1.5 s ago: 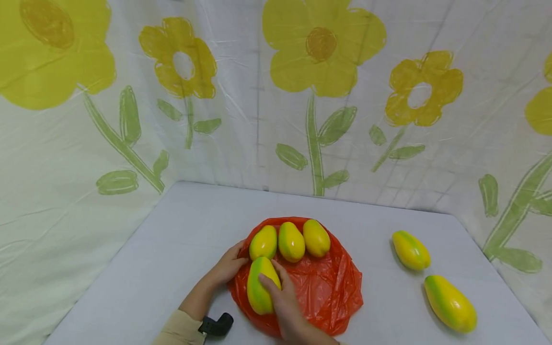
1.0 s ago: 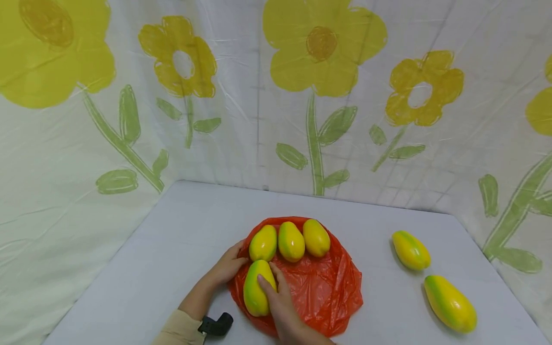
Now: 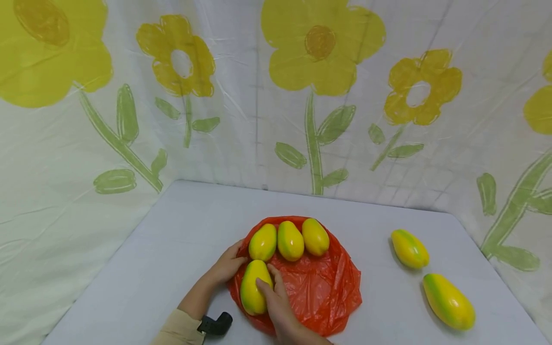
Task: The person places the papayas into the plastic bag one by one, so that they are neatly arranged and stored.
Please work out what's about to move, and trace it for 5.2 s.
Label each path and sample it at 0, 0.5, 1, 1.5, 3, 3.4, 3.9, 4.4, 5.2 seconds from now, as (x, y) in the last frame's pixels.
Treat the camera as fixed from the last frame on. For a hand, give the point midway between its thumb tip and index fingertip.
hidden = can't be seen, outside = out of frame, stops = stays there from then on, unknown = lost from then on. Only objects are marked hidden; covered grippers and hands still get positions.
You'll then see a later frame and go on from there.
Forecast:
right hand: (259, 269) (272, 267) (300, 265) (346, 263) (451, 271) (452, 276) (453, 277) (443, 280) (440, 279)

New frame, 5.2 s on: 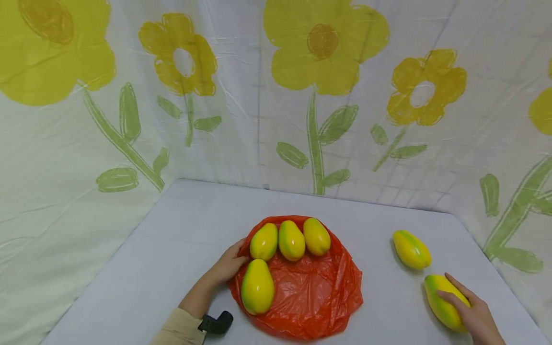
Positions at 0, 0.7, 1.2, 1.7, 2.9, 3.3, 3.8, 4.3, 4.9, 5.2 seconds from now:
yellow-green papaya: (448, 303) (451, 294) (437, 277) (386, 268) (306, 284) (298, 287) (293, 290) stops
right hand: (442, 280) (451, 270) (439, 255) (390, 249) (301, 263) (293, 267) (289, 271) (287, 272) (292, 270) (306, 260)

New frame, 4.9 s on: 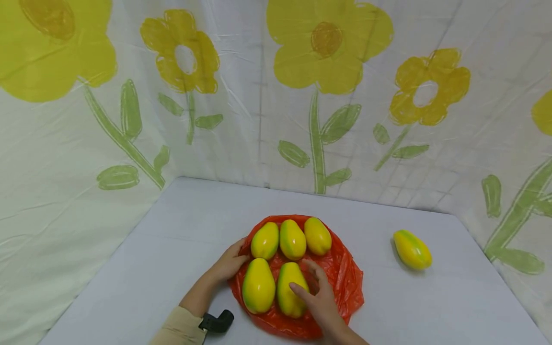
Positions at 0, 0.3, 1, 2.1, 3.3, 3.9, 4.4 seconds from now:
right hand: (294, 269) (307, 260) (352, 242) (411, 221) (408, 232) (410, 232) (412, 229)

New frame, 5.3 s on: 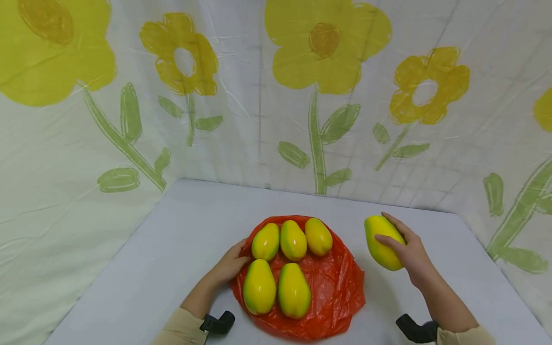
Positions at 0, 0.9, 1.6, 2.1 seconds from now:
yellow-green papaya: (386, 242) (346, 264) (330, 276) (327, 280)
right hand: (377, 223) (341, 244) (325, 255) (322, 259)

